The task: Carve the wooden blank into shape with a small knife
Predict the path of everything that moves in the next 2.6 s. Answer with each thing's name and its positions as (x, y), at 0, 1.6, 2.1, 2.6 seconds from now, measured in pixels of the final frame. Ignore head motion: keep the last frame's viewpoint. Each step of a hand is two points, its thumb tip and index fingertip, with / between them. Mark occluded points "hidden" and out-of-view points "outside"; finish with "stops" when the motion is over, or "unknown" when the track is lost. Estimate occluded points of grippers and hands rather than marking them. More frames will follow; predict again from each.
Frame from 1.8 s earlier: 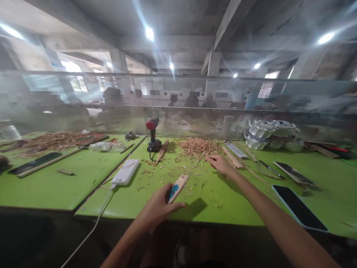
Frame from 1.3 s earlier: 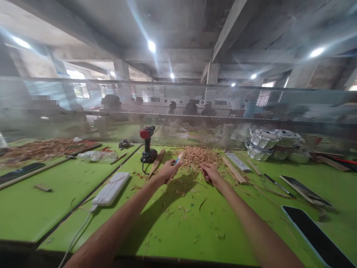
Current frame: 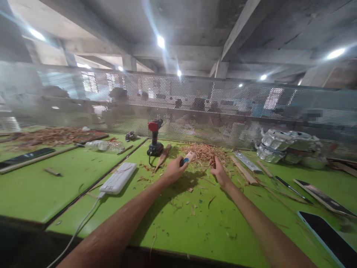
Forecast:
right hand: (211, 171)/(208, 159) (215, 162)/(212, 156) (217, 164)/(215, 161) (211, 165)/(209, 163)

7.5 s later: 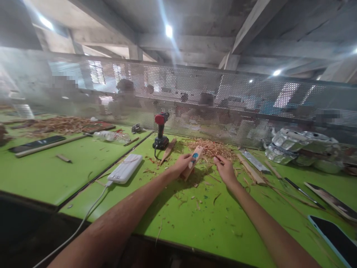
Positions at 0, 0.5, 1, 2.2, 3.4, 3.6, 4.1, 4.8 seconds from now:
wooden blank with blue patch: (194, 159) (198, 159) (199, 159) (199, 159) (203, 161) (199, 156) stops
small thin carving knife: (218, 159) (209, 163) (211, 162) (212, 164) (229, 157) (211, 163) (213, 162) (210, 162)
left hand: (195, 159)/(195, 160) (198, 165)/(199, 159) (197, 165)/(199, 161) (199, 166)/(199, 162) (202, 169)/(202, 163) (199, 165)/(199, 160) stops
right hand: (214, 157)/(210, 157) (206, 164)/(202, 164) (209, 162)/(207, 161) (209, 163)/(206, 163) (225, 155)/(223, 155) (209, 163)/(205, 162) stops

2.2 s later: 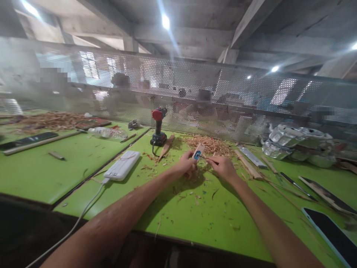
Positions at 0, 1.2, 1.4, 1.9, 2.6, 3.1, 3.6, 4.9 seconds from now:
wooden blank with blue patch: (197, 155) (201, 157) (197, 152) (199, 155) (198, 154) (195, 152) (196, 153) (207, 160)
small thin carving knife: (210, 159) (227, 153) (209, 159) (211, 158) (208, 157) (205, 160) hidden (211, 162)
left hand: (197, 162)/(197, 157) (201, 165)/(201, 159) (197, 161)/(197, 155) (199, 160)/(199, 156) (199, 160)/(198, 156) (195, 159)/(196, 155) (197, 160)/(196, 155) (208, 172)/(206, 164)
right hand: (207, 159)/(204, 159) (224, 151)/(221, 150) (207, 159)/(203, 158) (209, 157)/(207, 155) (207, 157)/(205, 156) (204, 160)/(201, 160) unknown

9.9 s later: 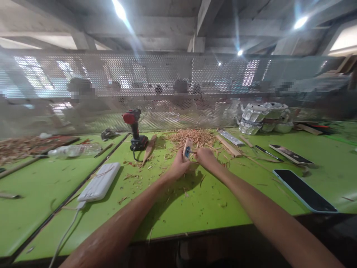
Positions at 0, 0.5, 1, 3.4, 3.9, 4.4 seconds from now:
wooden blank with blue patch: (187, 150) (185, 150) hidden (191, 156) stops
right hand: (197, 154)/(197, 154) (194, 155)/(195, 152) (200, 153)/(199, 154) (213, 148)/(214, 150) (197, 149)/(198, 153) (201, 148)/(199, 150)

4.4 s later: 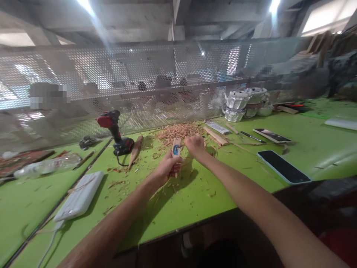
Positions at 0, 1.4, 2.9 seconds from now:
right hand: (189, 141)/(188, 143) (191, 133)/(192, 135) (186, 124)/(187, 125)

